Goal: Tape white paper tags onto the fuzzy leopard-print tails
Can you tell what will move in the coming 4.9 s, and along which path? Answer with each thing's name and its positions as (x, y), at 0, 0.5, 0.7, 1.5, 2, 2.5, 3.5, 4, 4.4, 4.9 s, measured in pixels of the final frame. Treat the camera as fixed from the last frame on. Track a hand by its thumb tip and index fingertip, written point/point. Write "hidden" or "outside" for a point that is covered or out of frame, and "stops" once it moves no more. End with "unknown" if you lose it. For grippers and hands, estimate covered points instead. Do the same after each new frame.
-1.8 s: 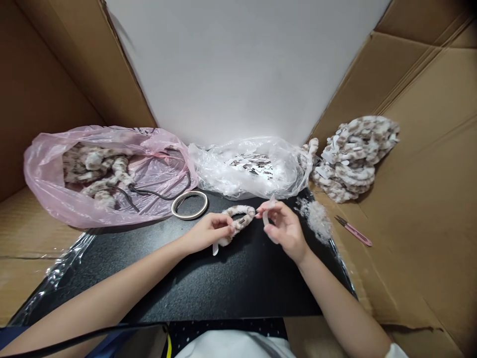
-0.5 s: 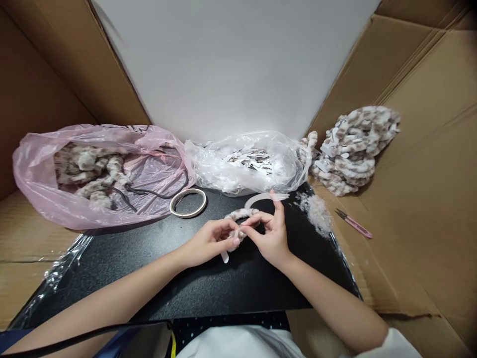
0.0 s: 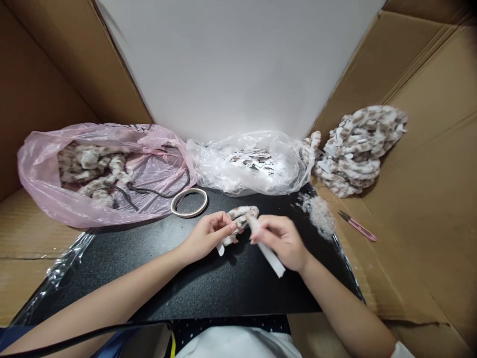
fuzzy leopard-print tail loop: (241, 219) (241, 221) (241, 221) (247, 233) (247, 232) (244, 234) (249, 235) (249, 237) (247, 239) (246, 240)
white paper tag strip: (268, 251) (251, 252) (252, 253) (239, 254) (243, 223) (241, 222) (244, 221) (243, 224) (241, 221) (240, 226)
left hand: (240, 226)/(231, 230) (242, 227)/(235, 232) (239, 225)/(235, 234) (241, 243)/(245, 246) (240, 247)/(249, 250) (240, 238)/(243, 241) (238, 243)/(247, 240) (240, 242)/(246, 244) (242, 239)/(243, 246) (241, 246)/(244, 249)
right hand: (259, 227)/(255, 240) (239, 229)/(240, 244) (239, 230)/(242, 245) (244, 223)/(235, 229) (242, 232)/(246, 214) (239, 231)/(247, 217) (244, 230)/(249, 219) (241, 227)/(251, 216) (242, 229)/(253, 217) (242, 235)/(253, 223)

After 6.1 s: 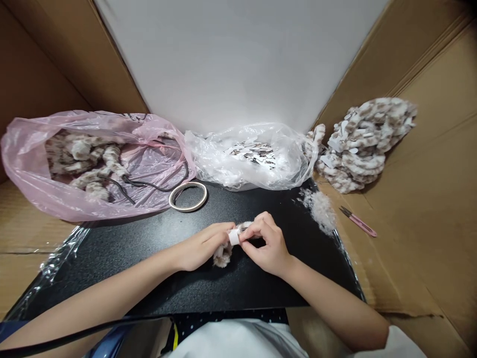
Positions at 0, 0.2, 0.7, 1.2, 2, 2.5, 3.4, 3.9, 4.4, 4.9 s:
fuzzy leopard-print tail loop: (230, 245) (243, 227) (250, 236) (250, 232) (249, 227) (245, 223) (238, 226) (244, 223) (251, 245) (253, 250)
white paper tag strip: (234, 237) (235, 245) (244, 232) (247, 227) (252, 219) (243, 233) (241, 231) (246, 222) (246, 226) (246, 234)
left hand: (231, 233)/(230, 247) (235, 234)/(231, 243) (237, 236)/(249, 229) (238, 244)/(253, 238) (240, 237)/(241, 240) (237, 230)/(238, 227) (241, 227)/(240, 237) (236, 227)/(240, 218) (236, 229)/(237, 218) (237, 235)/(240, 237)
right hand: (246, 238)/(244, 240) (251, 239)/(251, 229) (243, 222)/(246, 223) (241, 228)/(251, 216) (243, 227)/(260, 212) (237, 240)/(249, 242) (242, 233)/(246, 228) (248, 222)/(261, 212) (250, 226)/(258, 213) (246, 225)/(258, 214)

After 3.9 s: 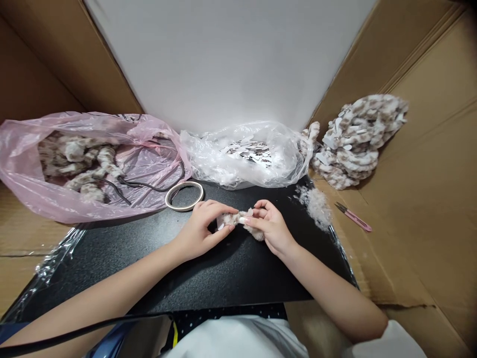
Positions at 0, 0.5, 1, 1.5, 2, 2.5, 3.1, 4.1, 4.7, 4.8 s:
fuzzy leopard-print tail loop: (240, 221) (247, 242) (249, 247) (240, 253) (242, 253) (236, 250) (244, 258) (239, 257) (257, 235) (256, 223)
white paper tag strip: (242, 220) (242, 223) (242, 231) (237, 229) (238, 227) (238, 230) (239, 233) hidden hidden hidden
left hand: (232, 225)/(236, 216) (232, 227)/(233, 216) (234, 233)/(237, 234) (233, 230)/(230, 234) (234, 227)/(230, 231) (233, 220)/(226, 224) (235, 233)/(232, 236) (235, 222)/(232, 227) (245, 219)/(250, 215) (247, 212)/(250, 211)
right hand: (243, 220)/(257, 209) (246, 223)/(254, 211) (242, 223)/(254, 212) (244, 231)/(244, 232) (241, 226)/(248, 218) (241, 235)/(236, 227) (238, 236)/(244, 216) (242, 234)/(231, 239) (314, 210)/(309, 198) (345, 209)/(345, 203)

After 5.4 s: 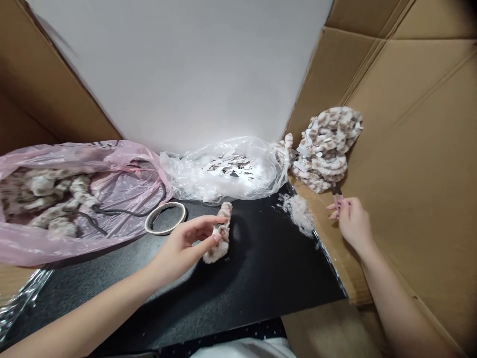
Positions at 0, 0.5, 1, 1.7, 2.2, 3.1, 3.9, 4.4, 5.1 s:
pink thread snips: (338, 201) (241, 238) (239, 245) (241, 249) (238, 248) (241, 250) (337, 222) (343, 228) (343, 228)
left hand: (224, 235)/(227, 222) (226, 248)/(230, 231) (228, 252)/(232, 235) (230, 251)/(235, 240) (231, 251)/(236, 243) (230, 253)/(236, 244) (230, 252)/(232, 242) (225, 238)/(223, 229) unknown
right hand: (338, 200)/(335, 206) (242, 240)/(241, 247) (239, 248)/(239, 249) (234, 250)/(244, 259) (231, 251)/(239, 258) (233, 252)/(243, 260) (327, 216)/(331, 220) (306, 257)/(302, 258) (117, 324)/(121, 276)

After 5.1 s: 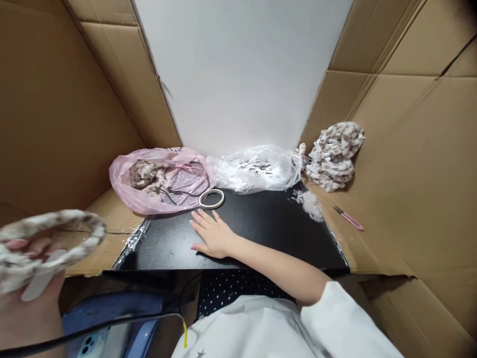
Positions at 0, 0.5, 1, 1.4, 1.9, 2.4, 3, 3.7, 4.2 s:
fuzzy leopard-print tail loop: hidden hidden hidden (240, 211) (256, 209) (254, 205) (245, 210) stops
right hand: (190, 249)/(190, 226) (207, 235)/(215, 214) (226, 254)/(223, 229) (264, 205)/(258, 194) (252, 197)/(255, 201) (257, 202)/(261, 199) (250, 211)/(251, 213) (252, 211)/(253, 206) (250, 211)/(253, 214)

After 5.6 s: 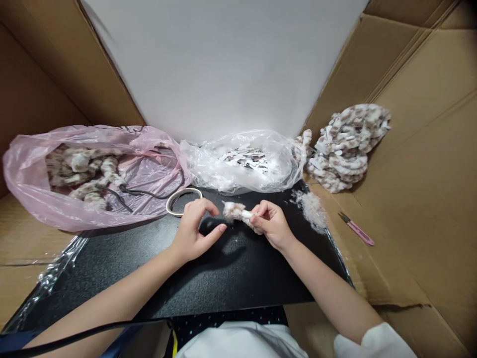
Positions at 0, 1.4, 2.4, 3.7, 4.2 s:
fuzzy leopard-print tail loop: (241, 216) (247, 234) (325, 160) hidden hidden
left hand: (224, 223)/(222, 215) (234, 222)/(241, 234) (224, 214)/(226, 211) unknown
right hand: (248, 220)/(260, 220) (252, 206)/(257, 215) (313, 166)/(308, 156) (276, 230)/(274, 231) (283, 226)/(281, 229)

